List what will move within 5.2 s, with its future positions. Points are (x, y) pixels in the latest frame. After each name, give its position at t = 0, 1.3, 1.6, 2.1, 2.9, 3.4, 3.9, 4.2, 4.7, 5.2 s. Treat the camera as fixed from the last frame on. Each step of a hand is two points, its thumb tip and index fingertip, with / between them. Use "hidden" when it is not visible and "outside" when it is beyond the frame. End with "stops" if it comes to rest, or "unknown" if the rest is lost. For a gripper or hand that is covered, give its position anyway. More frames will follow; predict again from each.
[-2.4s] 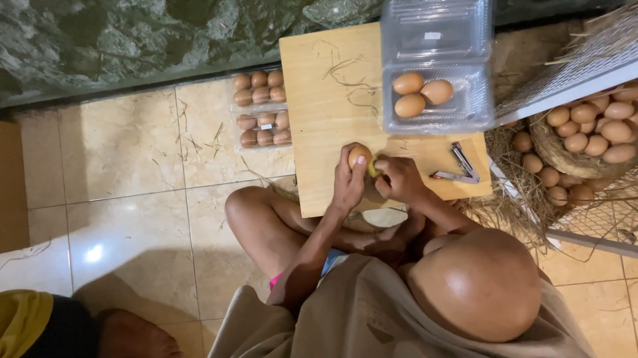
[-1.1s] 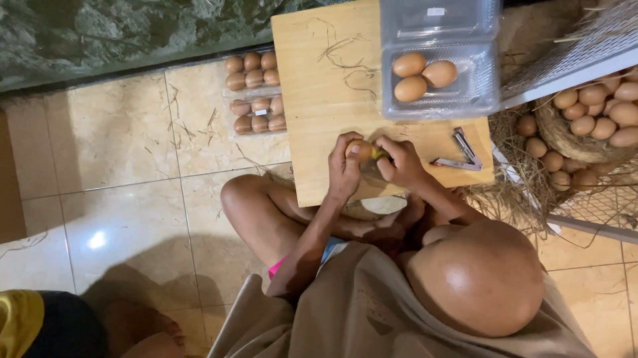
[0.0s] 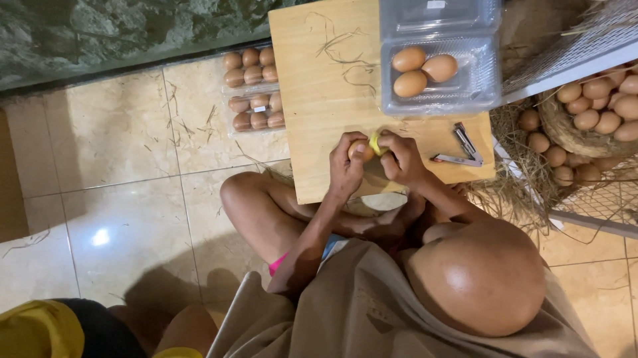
left hand: (361, 146)/(367, 138) (363, 145)/(371, 133) (363, 145)/(360, 132) (359, 142)/(352, 136) (347, 142)/(364, 137) (357, 140)/(363, 137) (360, 140)/(365, 137) (367, 142)/(367, 138) stops

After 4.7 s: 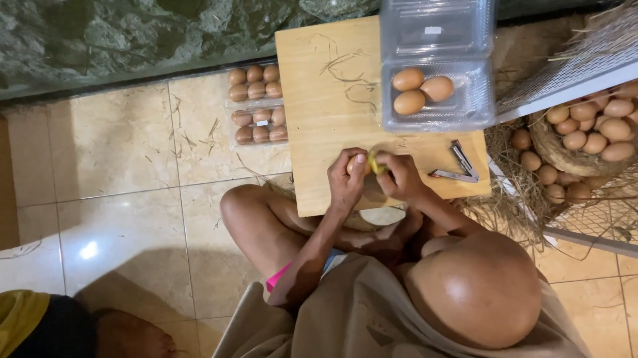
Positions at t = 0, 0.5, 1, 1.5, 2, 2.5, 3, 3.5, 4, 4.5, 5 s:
yellow sponge: (374, 162) (375, 161) (375, 159) (377, 159) (375, 171) (380, 152) (377, 148) (376, 163) (372, 172) stops
left hand: (362, 156)/(367, 154) (364, 157)/(369, 155) (361, 155)/(370, 150) (366, 156)/(357, 143) (368, 152)/(364, 144) (357, 149)/(373, 148) (369, 150)/(367, 141) (354, 152)/(371, 151) (353, 153)/(370, 149) (353, 153)/(371, 149) (350, 158)/(363, 151)
right hand: (378, 169)/(373, 166) (381, 167)/(376, 165) (378, 166)/(375, 161) (378, 167)/(376, 159) (375, 174)/(373, 168) (382, 164)/(378, 155) (382, 160)/(378, 147) (382, 171)/(375, 158) (377, 180)/(367, 171) (379, 174)/(370, 164) (378, 177)/(371, 166)

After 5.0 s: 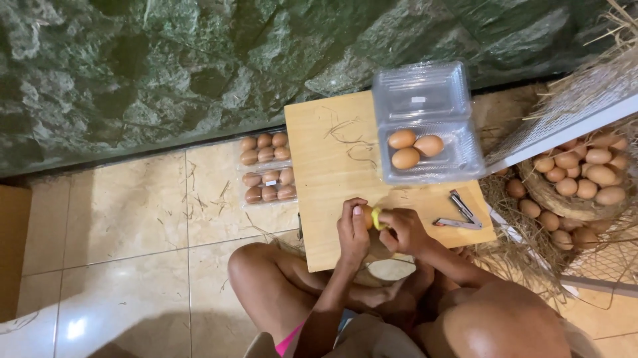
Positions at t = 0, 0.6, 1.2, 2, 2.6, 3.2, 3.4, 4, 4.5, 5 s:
brown egg: (365, 216) (374, 206) (429, 172) (444, 165) stops
yellow sponge: (377, 218) (382, 224) (537, 233) (584, 240) (612, 243) outside outside (549, 197) (416, 194) (402, 206)
brown egg: hidden hidden hidden hidden hidden (631, 228) (615, 210) (534, 182) (398, 205) (389, 210)
left hand: (355, 209)/(366, 202) (369, 197)/(374, 188) (449, 180)/(441, 161) (587, 242)/(578, 235) (607, 240)/(579, 238) outside (633, 227)/(625, 209) (531, 178)/(542, 159) (405, 203)/(404, 192) (391, 208)/(395, 192)
right hand: (382, 226)/(374, 216) (391, 233)/(382, 227) (533, 238)/(541, 234) (579, 236)/(596, 236) (568, 242)/(564, 241) outside outside (555, 205)/(561, 177) (421, 206)/(420, 197) (405, 214)/(399, 205)

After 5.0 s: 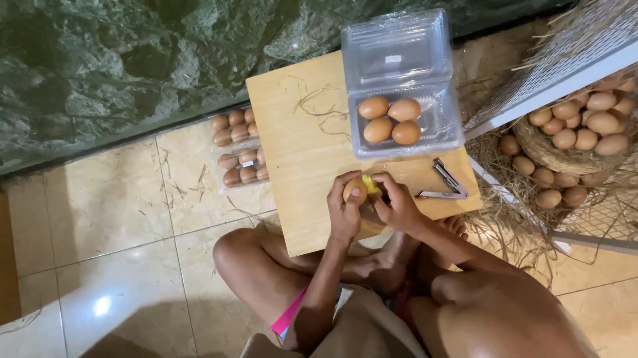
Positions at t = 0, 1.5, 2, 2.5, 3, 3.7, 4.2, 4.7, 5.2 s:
yellow sponge: (370, 185) (370, 193) (365, 203) (370, 204) (372, 200) (375, 186) (373, 189) (372, 196) (374, 202)
left hand: (356, 189)/(360, 171) (356, 189)/(354, 173) (341, 185)/(364, 173) (348, 188)/(362, 176) (342, 187)/(363, 173) (355, 189)/(367, 177) (359, 190)/(361, 175) (352, 189)/(366, 178) (366, 188)/(362, 172)
right hand: (373, 193)/(366, 184) (377, 200)/(366, 188) (372, 208)/(361, 198) (375, 209)/(364, 198) (376, 206)/(369, 198) (379, 194)/(376, 185) (378, 199)/(374, 189) (379, 203)/(374, 196) (378, 206)/(371, 195)

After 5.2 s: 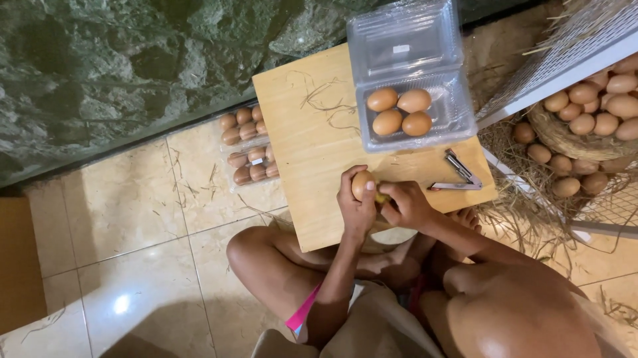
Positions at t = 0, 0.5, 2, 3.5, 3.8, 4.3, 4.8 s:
yellow sponge: (380, 196) (376, 197) (381, 187) (380, 173) (382, 185) (383, 181) (388, 178)
left hand: (371, 182)/(367, 166) (351, 181)/(372, 170) (358, 185)/(361, 169) (364, 182)/(370, 164) (359, 185)/(370, 174) (352, 183)/(371, 167) (372, 184)/(381, 176)
right hand: (383, 199)/(376, 188) (382, 204)/(375, 194) (385, 197)/(377, 185) (385, 185)/(379, 174) (386, 195)/(381, 187) (387, 191)/(381, 183) (392, 188)/(386, 178)

